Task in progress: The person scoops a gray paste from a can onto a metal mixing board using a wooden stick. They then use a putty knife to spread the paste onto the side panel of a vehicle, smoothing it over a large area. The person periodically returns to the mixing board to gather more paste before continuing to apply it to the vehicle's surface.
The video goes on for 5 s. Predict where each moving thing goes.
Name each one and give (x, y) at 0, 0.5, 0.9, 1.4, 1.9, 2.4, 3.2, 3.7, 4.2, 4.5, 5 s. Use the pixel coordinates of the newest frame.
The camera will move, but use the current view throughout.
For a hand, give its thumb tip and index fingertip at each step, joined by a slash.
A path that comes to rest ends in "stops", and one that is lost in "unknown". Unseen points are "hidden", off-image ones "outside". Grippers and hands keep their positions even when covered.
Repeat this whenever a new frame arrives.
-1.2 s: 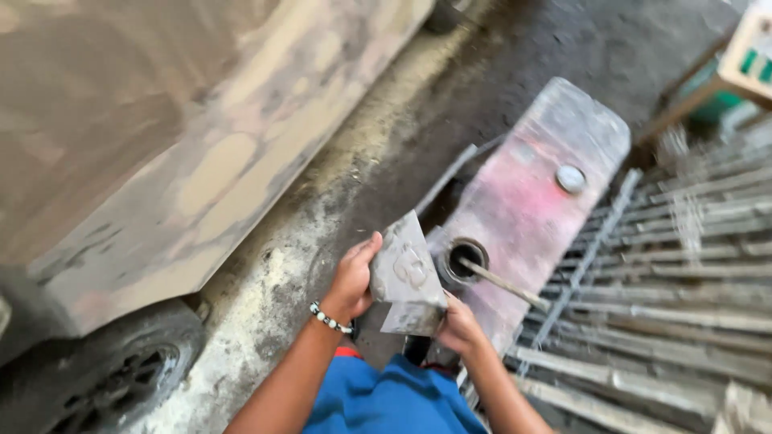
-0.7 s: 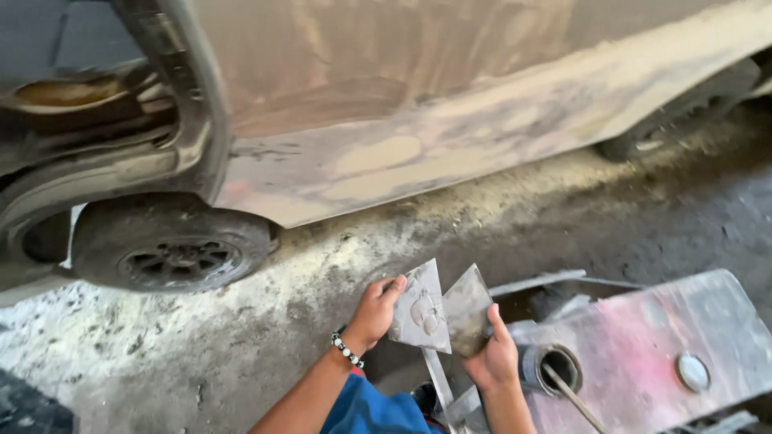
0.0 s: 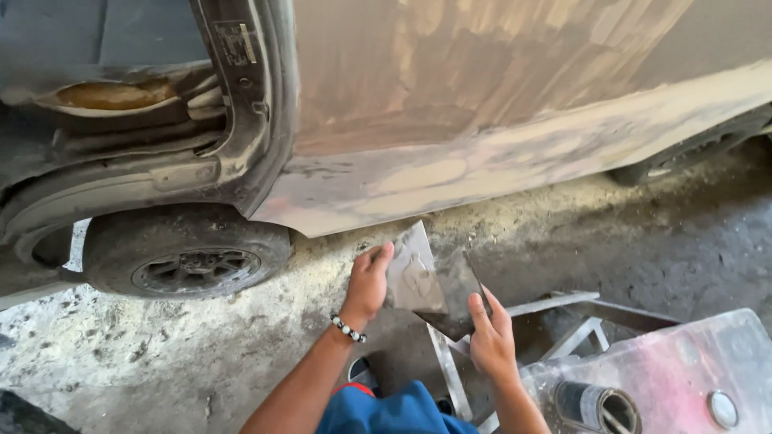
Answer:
metal mixing board with gray paste: (411, 271) (335, 245) (345, 227) (357, 180) (333, 191) (350, 163) (286, 98) (270, 78) (280, 85) (286, 75) (267, 39)
dark metal putty knife: (458, 298) (385, 294) (377, 265) (391, 200) (387, 145) (395, 157) (331, 95) (267, 76) (328, 76) (304, 19) outside
left hand: (389, 245)/(401, 251) (314, 243)/(332, 241) (344, 254)/(341, 224) (365, 217)/(348, 190) (294, 195)/(314, 185) (310, 157)/(331, 148) (259, 109)/(280, 100) (248, 93)/(272, 80) (247, 86)/(274, 74) (246, 79)/(275, 68) (229, 52)/(254, 39)
right hand: (475, 296)/(467, 283) (409, 279)/(404, 268) (377, 251)/(374, 237) (397, 186)/(390, 178) (403, 138)/(397, 123) (396, 176)/(387, 149) (338, 104)/(326, 77) (283, 98)/(262, 58) (328, 61)/(337, 46) (307, 14)/outside (261, 25)/outside

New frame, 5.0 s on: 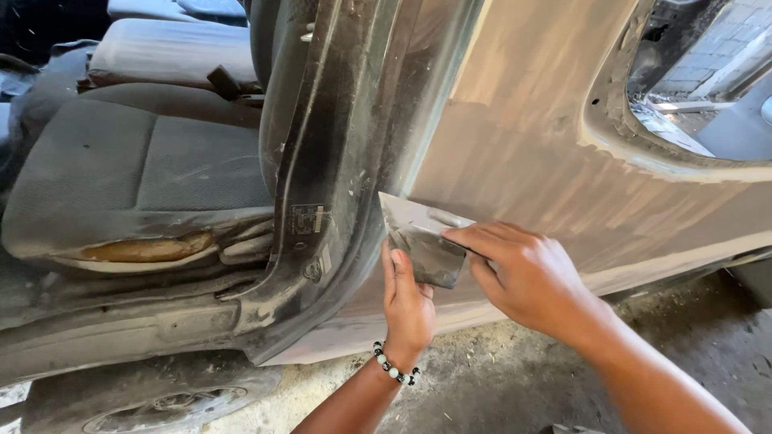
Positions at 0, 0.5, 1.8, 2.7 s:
metal mixing board with gray paste: (422, 239) (427, 286) (435, 272) (441, 138)
dark metal putty knife: (458, 234) (446, 305) (542, 166) hidden
left hand: (392, 256)/(398, 231) (415, 302)/(419, 278) (393, 270)/(410, 256) (393, 124)/(419, 125)
right hand: (475, 261)/(451, 232) (465, 320)/(446, 295) (551, 171)/(549, 145) unknown

